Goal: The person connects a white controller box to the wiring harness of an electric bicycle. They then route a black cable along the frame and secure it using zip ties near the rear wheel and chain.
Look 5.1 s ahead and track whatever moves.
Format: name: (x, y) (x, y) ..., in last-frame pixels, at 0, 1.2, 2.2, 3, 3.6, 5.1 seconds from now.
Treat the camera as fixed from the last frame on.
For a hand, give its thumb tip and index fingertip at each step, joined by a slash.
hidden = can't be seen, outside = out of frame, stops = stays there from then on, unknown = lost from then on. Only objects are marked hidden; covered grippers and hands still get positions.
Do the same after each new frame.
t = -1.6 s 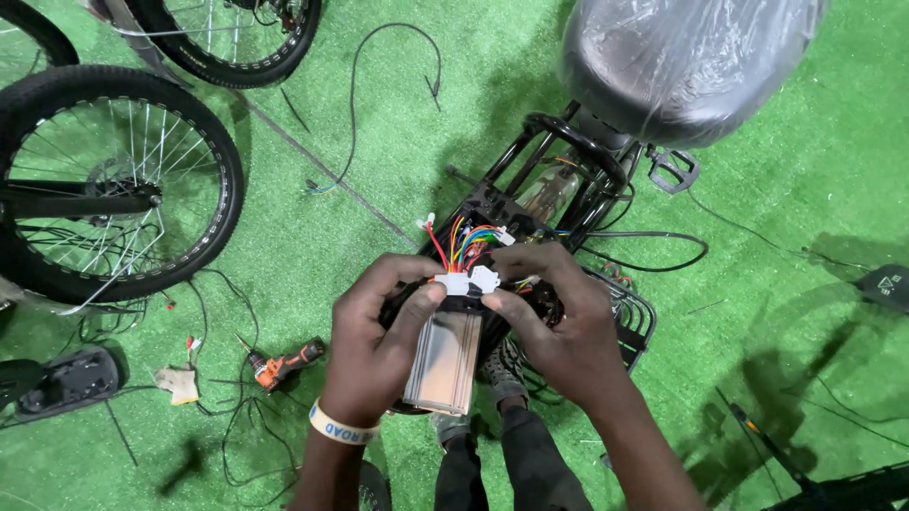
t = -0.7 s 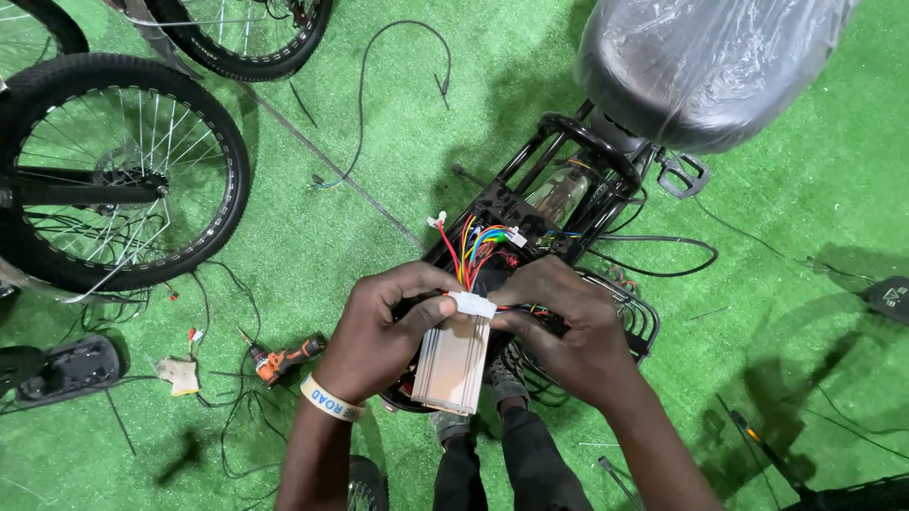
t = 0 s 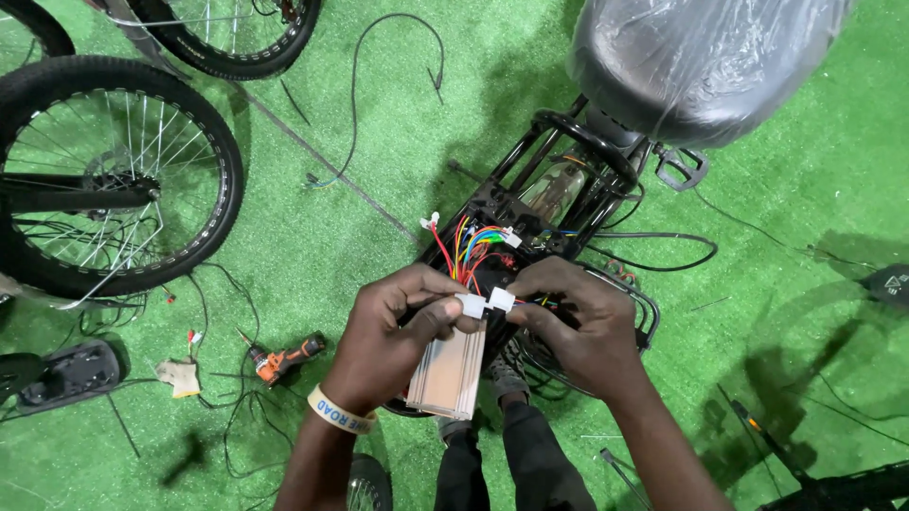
silver-white controller box: (447, 369) (447, 369) (447, 369) (447, 369) (447, 369) (410, 381)
white wiring plug: (470, 305) (473, 306) (476, 308) (468, 314) (477, 325) (532, 331)
white wiring socket: (501, 299) (497, 313) (493, 314) (484, 318) (488, 327) (533, 316)
left hand: (456, 306)/(470, 294) (459, 306)/(474, 296) (468, 310)/(482, 298) (472, 326)/(466, 313) (459, 329)/(469, 316) (438, 408)/(415, 320)
right hand: (509, 309)/(513, 288) (507, 322)/(511, 306) (508, 313)/(508, 299) (499, 327)/(497, 317) (508, 323)/(504, 324) (532, 374)/(537, 351)

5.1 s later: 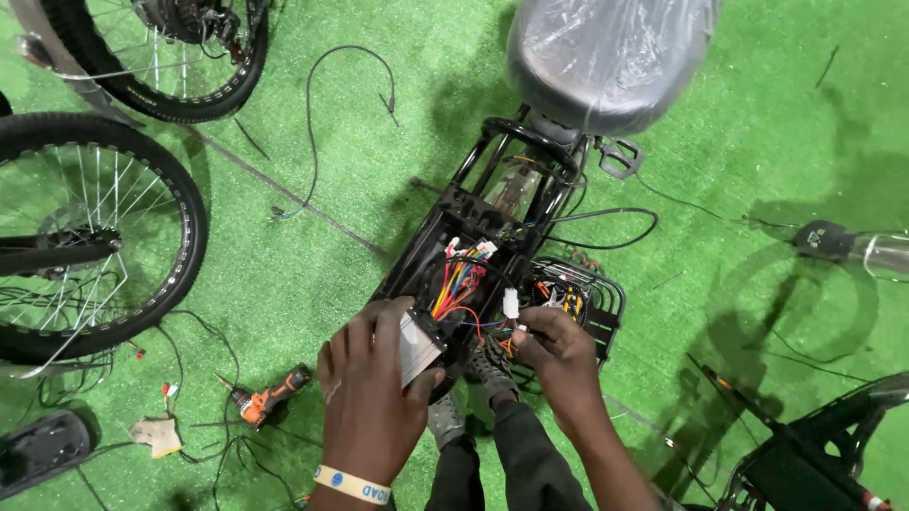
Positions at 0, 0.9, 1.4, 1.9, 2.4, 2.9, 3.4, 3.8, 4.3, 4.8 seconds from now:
silver-white controller box: (412, 348) (428, 363) (447, 358) (432, 352) (422, 355) (406, 368) (399, 370) stops
white wiring plug: (511, 309) (497, 321) stops
white wiring socket: (510, 295) (496, 312) stops
long black cable: (655, 219) (655, 219) (655, 219) (655, 219) (655, 219) (664, 203) (707, 231) (739, 229) (706, 243) (627, 241)
left hand: (438, 380)/(407, 303) (501, 287)/(493, 236) (514, 289)/(508, 244) (504, 286)/(504, 245) (497, 280)/(498, 239) (492, 297)/(489, 251) (491, 300)/(486, 253) (491, 300)/(485, 255) (490, 304)/(483, 255) (490, 295)/(481, 256)
right hand: (517, 343)/(518, 323) (590, 362)/(578, 350) (658, 296)/(644, 292) (547, 291)/(544, 289) (542, 278)/(535, 278) (620, 220)/(615, 201) (742, 216)/(713, 265) (820, 218)/(775, 220) (663, 250)/(662, 247) (605, 252)/(601, 246)

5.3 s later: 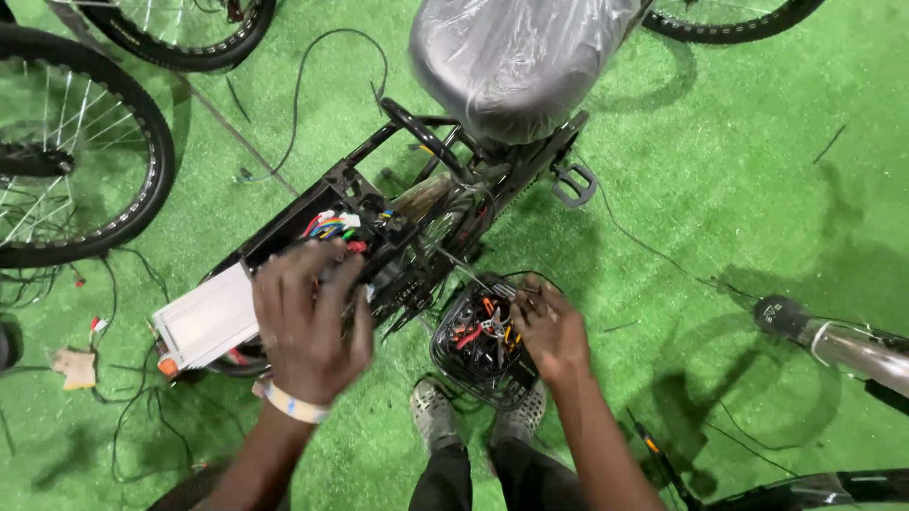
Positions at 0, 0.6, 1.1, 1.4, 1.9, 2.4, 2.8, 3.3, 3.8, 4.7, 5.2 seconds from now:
long black cable: (528, 291) (527, 299) (543, 271) (549, 289) (493, 364) (503, 376) (502, 370) (496, 354) (506, 306) (517, 272) (512, 285)
left hand: (365, 279)/(370, 255) (504, 292)/(513, 285) (491, 290)/(507, 302) (499, 304)/(507, 303) (492, 276)/(497, 277) (479, 315)/(486, 305) (502, 312)/(505, 306) (491, 290)/(494, 286) (483, 236)/(495, 236) (502, 218)/(497, 215) (496, 240)/(499, 235)
right hand: (547, 283)/(545, 280) (513, 314)/(548, 284) (575, 250)/(571, 245) (563, 255)/(560, 247) (508, 298)/(507, 294) (506, 250)/(501, 239) (524, 226)/(523, 223) (520, 230)/(518, 224) (523, 211)/(522, 205) (514, 204)/(518, 179) (515, 208)/(518, 190)

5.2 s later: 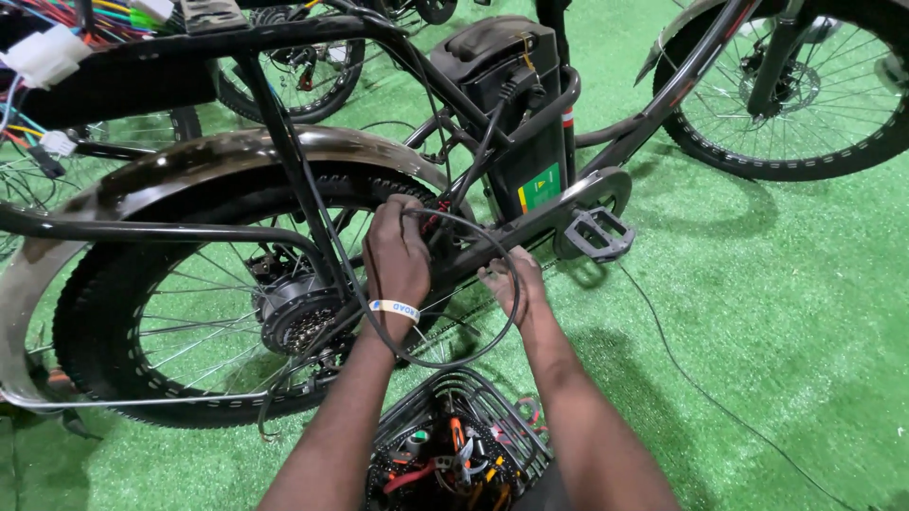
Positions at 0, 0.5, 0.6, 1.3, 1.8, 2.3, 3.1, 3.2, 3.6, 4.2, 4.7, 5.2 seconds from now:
long black cable: (454, 363) (441, 355) (448, 355) (447, 338) (442, 348) (445, 345) (501, 336) (488, 334) (536, 275) (537, 333) (529, 337) (529, 329)
short black motor cable: hidden hidden hidden hidden hidden hidden (388, 327) (388, 327) (388, 327) (423, 308) (499, 337) (488, 345)
left hand: (411, 208)/(422, 211) (373, 210)/(388, 210) (377, 212)/(389, 210) (387, 214)/(408, 220) (408, 207)/(424, 206) (417, 209)/(425, 220) (424, 342)/(435, 335) (430, 351)/(431, 345) (431, 410)/(425, 401) (472, 328)/(482, 310) (488, 330)/(501, 323) (476, 343)/(484, 345)
right hand: (493, 266)/(500, 241) (494, 260)/(505, 226) (492, 260)/(503, 227) (487, 255)/(491, 231) (456, 271)/(469, 264) (454, 286)/(469, 277) (533, 352)/(532, 362) (512, 348)/(510, 355) (502, 318)/(512, 315) (526, 289)/(515, 286) (522, 304)/(512, 293) (529, 359)/(520, 352)

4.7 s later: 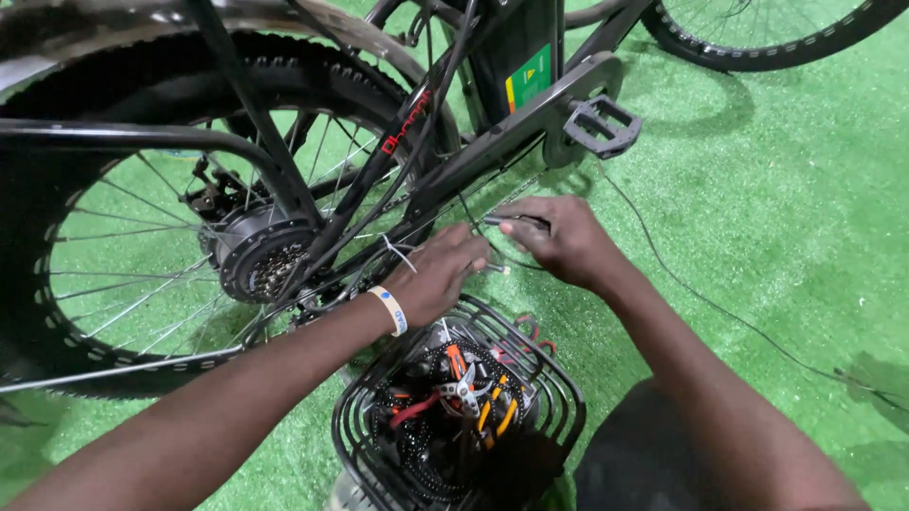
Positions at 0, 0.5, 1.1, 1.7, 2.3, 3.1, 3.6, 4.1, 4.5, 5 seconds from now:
long black cable: (518, 261) (528, 249) (521, 253) (549, 244) (534, 244) (523, 245) (508, 250) (476, 267) (488, 263) (489, 272)
short black motor cable: (483, 267) (475, 273) (466, 277) (468, 281) (469, 276) (471, 281) (475, 281) (477, 284) (476, 276) (472, 292)
left hand: (469, 261)/(483, 253) (460, 273)/(469, 275) (453, 277)/(464, 275) (457, 271)/(463, 278) (461, 266)/(466, 274) (462, 270)/(466, 281) (465, 273)/(469, 283) (467, 275)/(472, 282) (463, 275)/(476, 275) (469, 292)/(476, 295)
right hand: (508, 224)/(495, 214) (523, 284)/(513, 277) (509, 294)/(508, 285) (517, 297)/(507, 285) (511, 300)/(504, 292) (511, 298)/(509, 300) (509, 300)/(505, 296) (508, 302)/(513, 305) (507, 297)/(509, 289) (509, 304)/(513, 316)

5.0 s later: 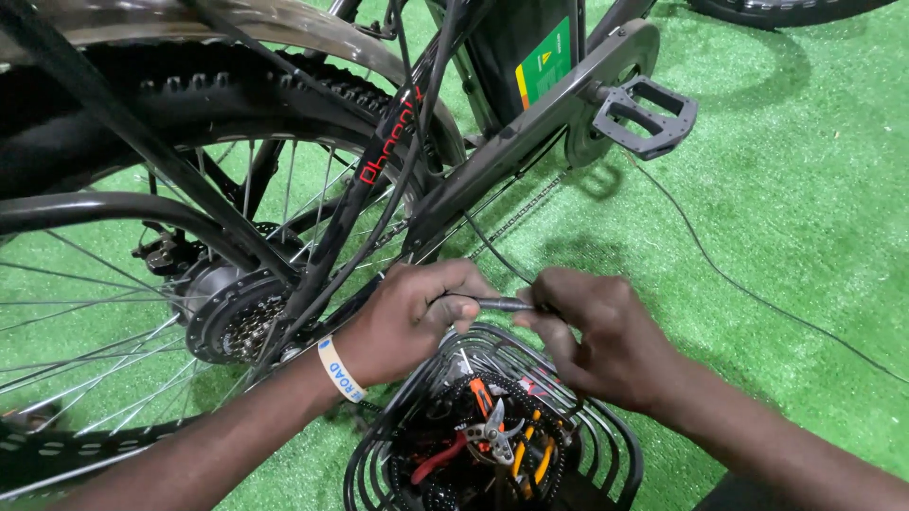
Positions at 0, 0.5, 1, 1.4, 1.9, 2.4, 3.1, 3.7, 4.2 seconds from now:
long black cable: (504, 263) (502, 270) (529, 257) (511, 256) (517, 231) (530, 217) stops
short black motor cable: (484, 302) (490, 307) (496, 311) (499, 315) (459, 294) (410, 294) (410, 294) (410, 294) (405, 281)
black wire basket of tools: (490, 433) (490, 433) (490, 433) (490, 433) (490, 433) (532, 459) (600, 357) (548, 423) (553, 405)
white zip tie: hidden hidden hidden hidden hidden hidden hidden (569, 282) (507, 278)
left hand: (480, 304)/(489, 307) (470, 308)/(490, 291) (455, 312)/(491, 316) (452, 327)/(488, 325) (440, 391)/(423, 362) (471, 343)/(457, 345) (490, 291)/(476, 317) (450, 300)/(441, 301) (451, 266)/(451, 261)
right hand: (534, 313)/(541, 329) (527, 323)/(528, 324) (530, 319)/(524, 316) (531, 318)/(514, 303) (551, 291)/(558, 281) (517, 351)/(515, 349) (542, 304)/(546, 298) (569, 239)/(552, 261) (478, 224)/(484, 244)

